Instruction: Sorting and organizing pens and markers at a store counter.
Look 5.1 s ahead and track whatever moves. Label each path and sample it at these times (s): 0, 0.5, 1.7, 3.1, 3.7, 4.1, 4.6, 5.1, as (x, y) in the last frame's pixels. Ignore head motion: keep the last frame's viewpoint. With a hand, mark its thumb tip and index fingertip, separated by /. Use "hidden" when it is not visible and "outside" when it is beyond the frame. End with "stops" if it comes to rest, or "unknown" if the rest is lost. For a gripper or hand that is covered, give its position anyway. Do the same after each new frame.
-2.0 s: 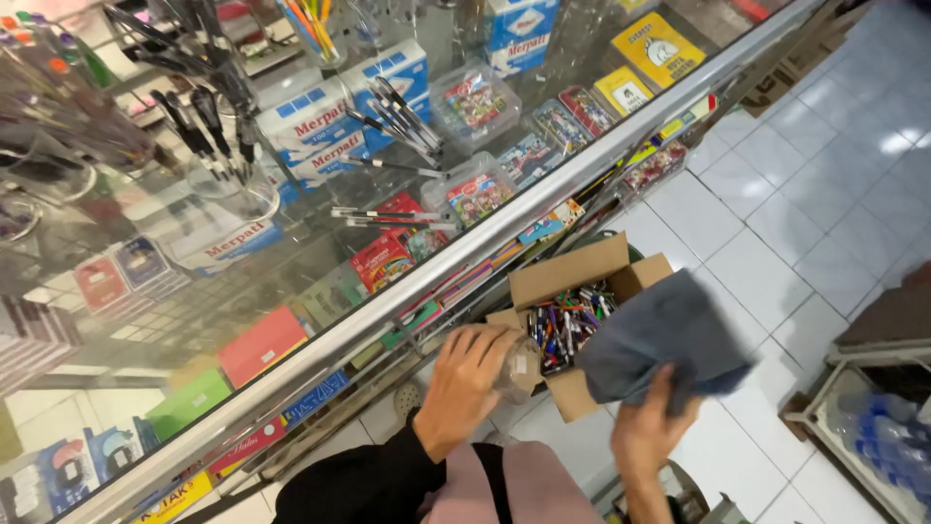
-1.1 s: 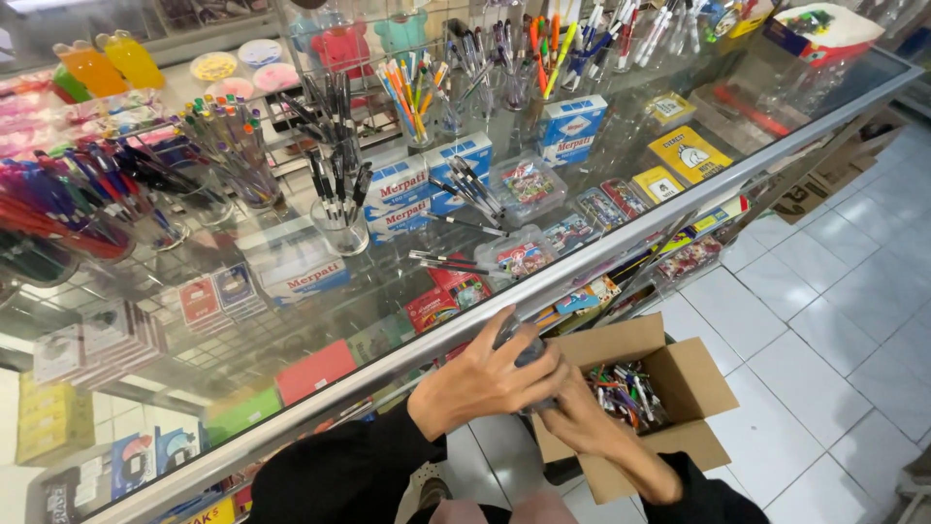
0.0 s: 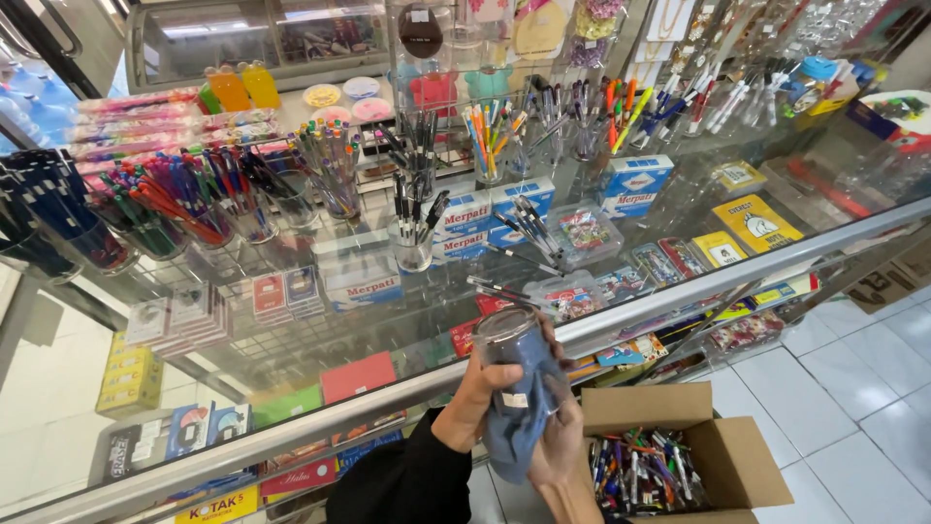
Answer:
blue-grey cloth: (516, 408) (523, 362) (589, 356) (546, 387) (552, 278) (615, 213) (621, 217) (621, 217)
clear glass cup: (512, 357) (510, 350) (498, 337) (488, 357) (419, 308) (414, 284) (433, 276) (439, 283)
single black pen: hidden hidden hidden hidden hidden hidden (500, 208) (473, 168)
left hand: (517, 373)/(539, 321) (535, 373)/(531, 309) (474, 299)/(516, 315) (512, 398)/(503, 323) (425, 339)/(432, 287) (428, 309)/(419, 259) (445, 300)/(436, 253) (448, 305)/(439, 260)
right hand: (554, 374)/(534, 355) (553, 380)/(575, 343) (595, 352)/(573, 324) (538, 357)/(528, 339) (541, 263)/(535, 265) (607, 220)/(628, 196) (493, 205)/(504, 193) (489, 137)/(484, 125)

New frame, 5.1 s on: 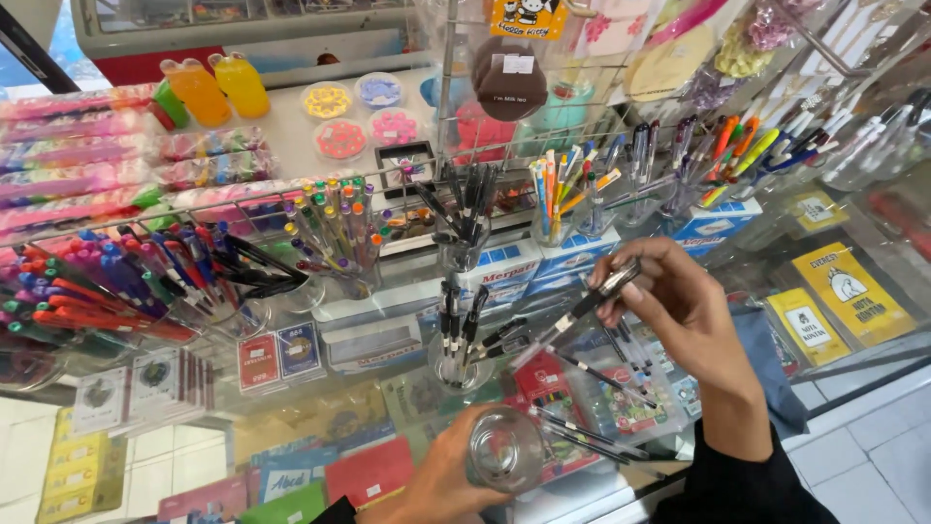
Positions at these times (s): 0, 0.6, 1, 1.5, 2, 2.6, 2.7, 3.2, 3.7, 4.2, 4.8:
bunch of black pens with clear caps: (604, 386) (604, 386) (604, 386) (604, 386) (604, 386) (563, 378) (564, 401) (552, 380) (551, 369) (679, 374) (547, 416)
single black pen: (579, 311) (501, 321) (501, 321) (501, 321) hidden hidden hidden hidden hidden hidden hidden
right hand: (624, 290)/(616, 264) (632, 255)/(626, 237) (619, 307)/(623, 296) (623, 298)/(630, 282) (557, 310)/(551, 273) (577, 375)/(578, 344) (562, 417)/(575, 365) (558, 401)/(578, 389) (585, 418)/(577, 381) (663, 377)/(643, 358) (546, 395)/(542, 370)

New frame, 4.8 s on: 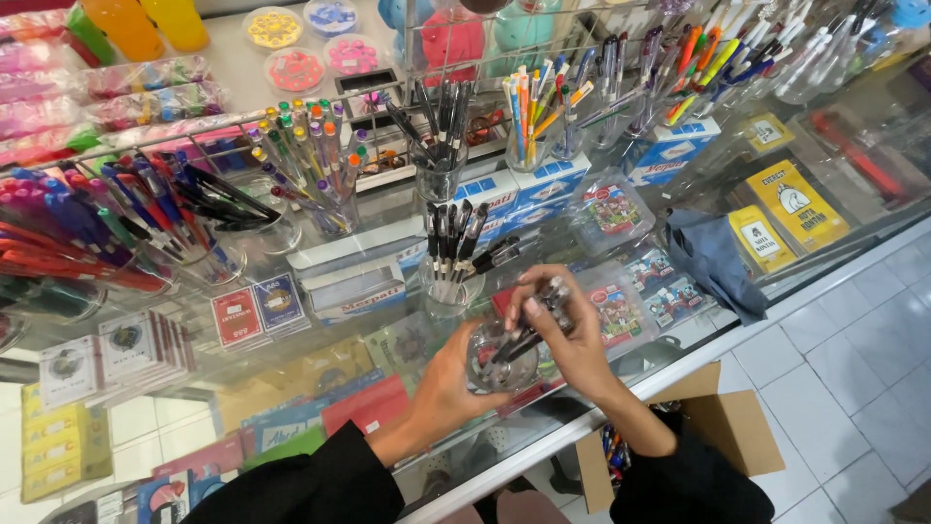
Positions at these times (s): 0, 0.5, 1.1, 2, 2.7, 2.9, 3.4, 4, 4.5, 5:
blue-grey cloth: (714, 262) (714, 262) (714, 262) (700, 265) (602, 218) (449, 170) (406, 173) (478, 185) (512, 262) (518, 259)
clear glass cup: (500, 358) (492, 365) (500, 365) (483, 385) stops
clear glass cup with black-capped pens: (451, 288) (451, 288) (451, 288) (451, 288) (395, 290) (365, 301) (357, 305) (358, 300) (399, 235) (394, 188)
clear glass cup: (439, 176) (439, 176) (454, 189) (666, 235) stops
bunch of black pens with clear caps: (532, 320) (521, 333) (527, 335) (514, 353) stops
bunch of black pens: (438, 124) (438, 124) (455, 145) (690, 194) stops
left hand: (511, 398)/(487, 319) (508, 403)/(482, 325) (509, 400)/(482, 325) (438, 442)/(436, 347) (434, 316)/(374, 255) (400, 314)/(328, 268) (391, 311)/(334, 278) (395, 312)/(327, 276) (427, 255)/(373, 231) (414, 204)/(362, 190)
right hand: (530, 301)/(523, 280) (597, 218)/(535, 223) (481, 205)/(471, 190) (685, 305)/(717, 246) (602, 233)/(598, 221) (468, 189)/(447, 143) (444, 200)/(397, 162) (492, 218)/(489, 172) (540, 285)/(521, 250) (556, 285)/(527, 249)

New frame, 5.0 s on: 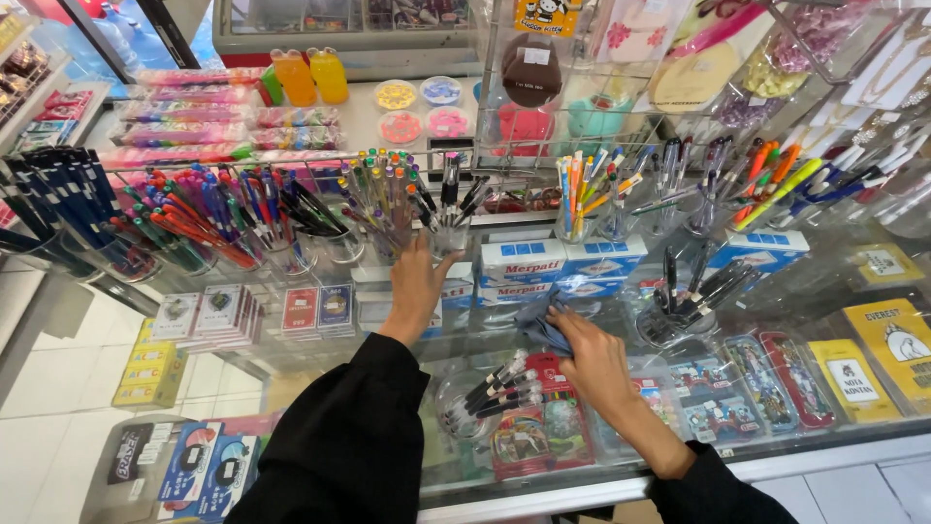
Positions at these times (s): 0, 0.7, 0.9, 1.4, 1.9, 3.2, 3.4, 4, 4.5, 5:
blue-grey cloth: (543, 320) (581, 370) (658, 407) (690, 388) (683, 378) (607, 361) (584, 366) (582, 342) (582, 342) (578, 325)
clear glass cup: (464, 408) (464, 408) (461, 416) (470, 264) (475, 246) (484, 231) stops
clear glass cup: (665, 320) (665, 320) (665, 320) (665, 320) (667, 316) (517, 353) (510, 358) (511, 337) (525, 342) (495, 350)
bunch of black pens with clear caps: (499, 389) (499, 389) (495, 396) (483, 230) (485, 215) (497, 192) stops
bunch of black pens: (694, 285) (694, 285) (694, 285) (694, 285) (684, 284) (520, 330) (517, 343) (688, 321) (656, 285) (661, 318)
left hand: (462, 252)/(424, 233) (432, 396)/(445, 310) (467, 464)/(462, 360) (501, 270)/(447, 249) (509, 289)/(477, 268) (526, 398)/(521, 319) (529, 405)/(527, 324) (538, 406)/(534, 334) (539, 402)/(532, 340) (538, 389)/(520, 321)
right hand: (575, 353)/(553, 313) (596, 368)/(594, 351) (649, 417)/(648, 378) (693, 339)/(733, 308) (655, 345)/(677, 308) (607, 364)/(611, 313) (552, 433)/(569, 288) (737, 319)/(699, 317) (624, 290)/(653, 270) (559, 347)/(605, 301)

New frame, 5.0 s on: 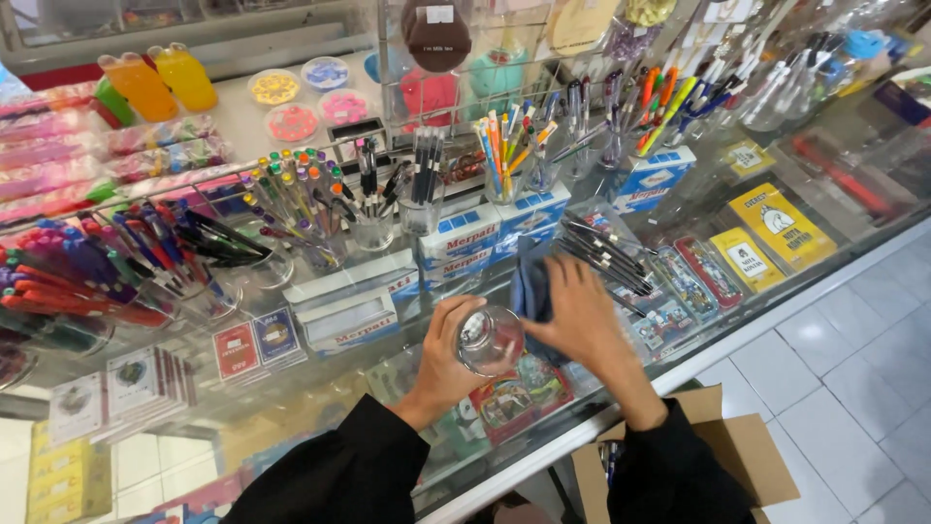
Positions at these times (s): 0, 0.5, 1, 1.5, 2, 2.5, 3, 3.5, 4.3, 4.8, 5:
blue-grey cloth: (535, 288) (562, 345) (645, 381) (588, 414) (567, 440) (649, 473) outside (793, 511) (653, 473) (638, 466) (671, 490)
clear glass cup: (489, 341) (498, 354) (586, 384) (631, 418) (590, 467) (625, 495) outside (607, 468) outside outside (694, 513)
left hand: (515, 360)/(482, 301) (511, 363)/(492, 316) (587, 395)/(621, 380) (615, 419)/(720, 455) (638, 505)/(617, 422) (607, 512)/(620, 461) outside/(656, 469) (549, 429)/(604, 419) outside/(646, 449) outside/(646, 442) (689, 498)/(625, 428)
right hand: (520, 314)/(550, 259) (577, 374)/(573, 333) (605, 430)/(593, 410) (634, 369)/(582, 341) (589, 413)/(568, 382) (723, 496)/(698, 446) (924, 505)/outside outside/(832, 498) (701, 444)/(652, 418) (674, 463)/(643, 425) (703, 485)/(677, 443)

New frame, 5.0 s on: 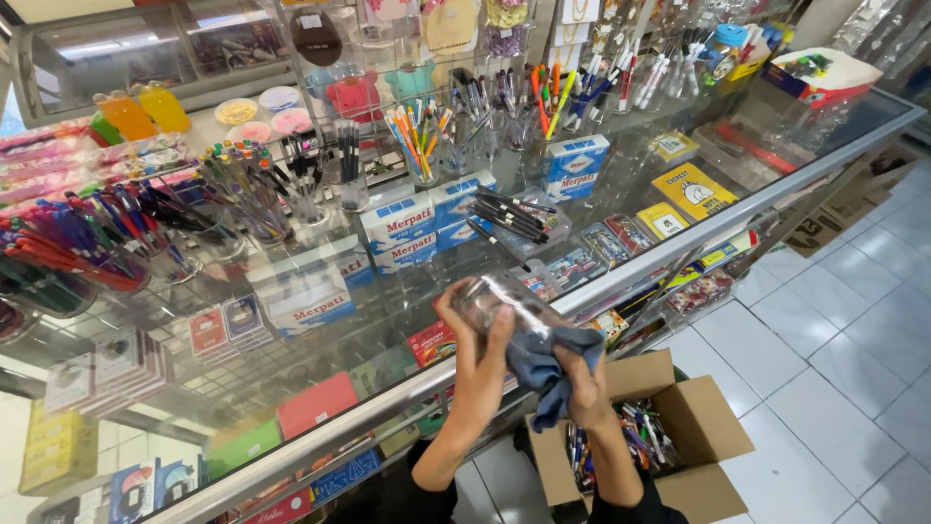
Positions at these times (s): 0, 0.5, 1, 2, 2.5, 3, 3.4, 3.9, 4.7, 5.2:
blue-grey cloth: (550, 367) (573, 364) (522, 365) (572, 203) stops
clear glass cup: (498, 314) (479, 306) (454, 294) (411, 270) (413, 230) (423, 228) (419, 205) (439, 246) (419, 233) (410, 223)
bunch of black pens: (509, 215) (509, 215) (509, 215) (509, 215) (499, 196) (488, 209) (505, 186) (437, 216) (439, 256) (428, 247)
left hand: (501, 312)/(469, 281) (438, 279)/(495, 284) (472, 301)/(428, 275) (423, 340)/(392, 253) (436, 261)/(413, 225) (444, 263)/(418, 224) (413, 188)/(379, 146) (440, 181)/(417, 138) (432, 227)/(401, 188) (412, 220)/(408, 205)
right hand: (565, 350)/(551, 326) (568, 345)/(575, 324) (522, 339)/(517, 329) (425, 257)/(418, 245) (479, 223)/(507, 155) (494, 211)/(499, 189) (472, 175)/(464, 178) (452, 257)/(450, 250) (441, 283)/(446, 237) (418, 264)/(432, 198)

